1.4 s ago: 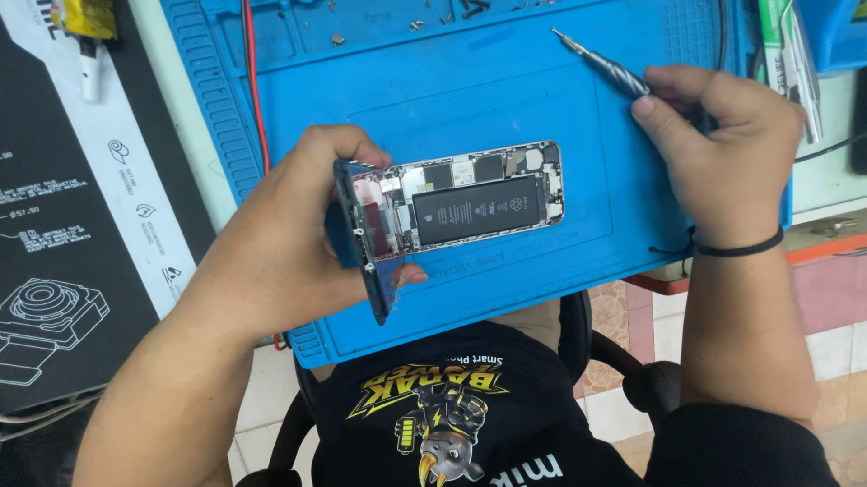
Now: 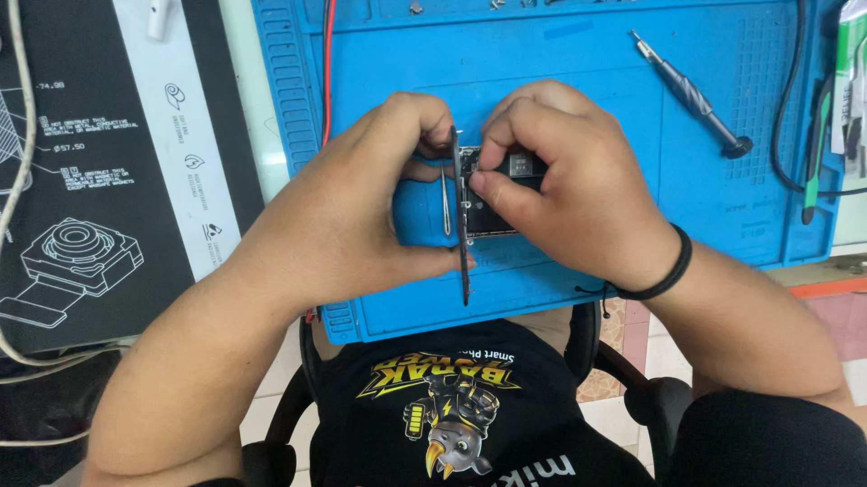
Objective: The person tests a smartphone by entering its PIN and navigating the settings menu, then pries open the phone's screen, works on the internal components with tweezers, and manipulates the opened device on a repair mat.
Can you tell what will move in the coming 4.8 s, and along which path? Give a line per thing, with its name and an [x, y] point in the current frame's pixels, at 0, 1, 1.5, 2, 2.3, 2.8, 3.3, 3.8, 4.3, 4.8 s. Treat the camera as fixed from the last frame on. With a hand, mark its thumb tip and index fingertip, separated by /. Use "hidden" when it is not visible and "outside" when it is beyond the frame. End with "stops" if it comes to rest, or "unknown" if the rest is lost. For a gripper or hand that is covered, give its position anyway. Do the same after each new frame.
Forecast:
opened smartphone: [488, 206] [505, 196] [511, 195] [497, 205] [507, 210] [499, 211] [499, 214] [494, 215] [492, 217] [486, 216]
left hand: [465, 263]/[448, 139] [466, 265]/[448, 137] [466, 264]/[448, 138] [476, 269]/[452, 136] [486, 267]/[455, 135] [480, 269]/[452, 136] [478, 268]/[448, 142] [477, 266]/[446, 140] [476, 270]/[448, 139] [463, 265]/[446, 141]
right hand: [481, 182]/[496, 160] [654, 144]/[666, 115] [596, 181]/[592, 145] [514, 178]/[514, 153] [507, 167]/[501, 143] [493, 153]/[497, 143] [496, 185]/[496, 153] [495, 173]/[497, 158] [493, 173]/[493, 157] [475, 174]/[486, 161]

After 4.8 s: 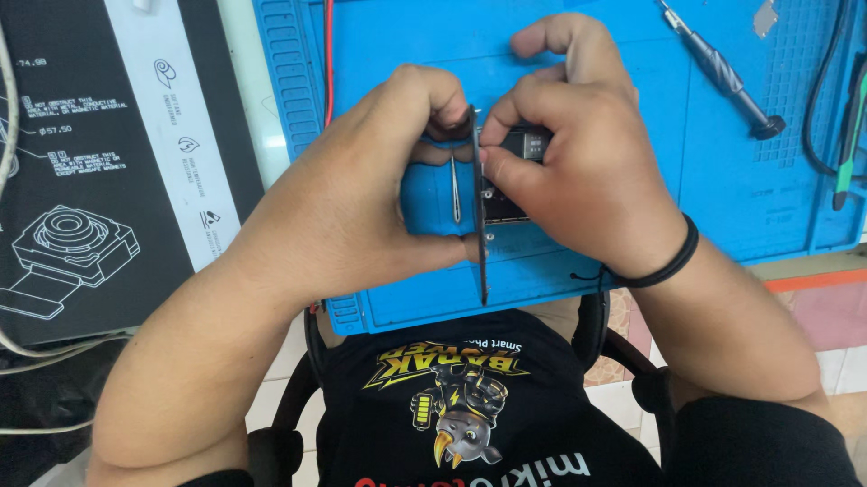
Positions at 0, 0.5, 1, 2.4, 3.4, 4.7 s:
opened smartphone: [499, 200] [493, 200] [500, 199] [493, 199] [492, 179] [478, 188]
left hand: [474, 251]/[458, 119] [479, 248]/[461, 113] [480, 253]/[461, 118] [479, 248]/[460, 115] [486, 262]/[439, 104] [479, 260]/[439, 120]
right hand: [486, 156]/[499, 141] [480, 164]/[492, 136] [492, 169]/[503, 150] [481, 156]/[498, 143] [531, 156]/[540, 128] [483, 163]/[495, 143]

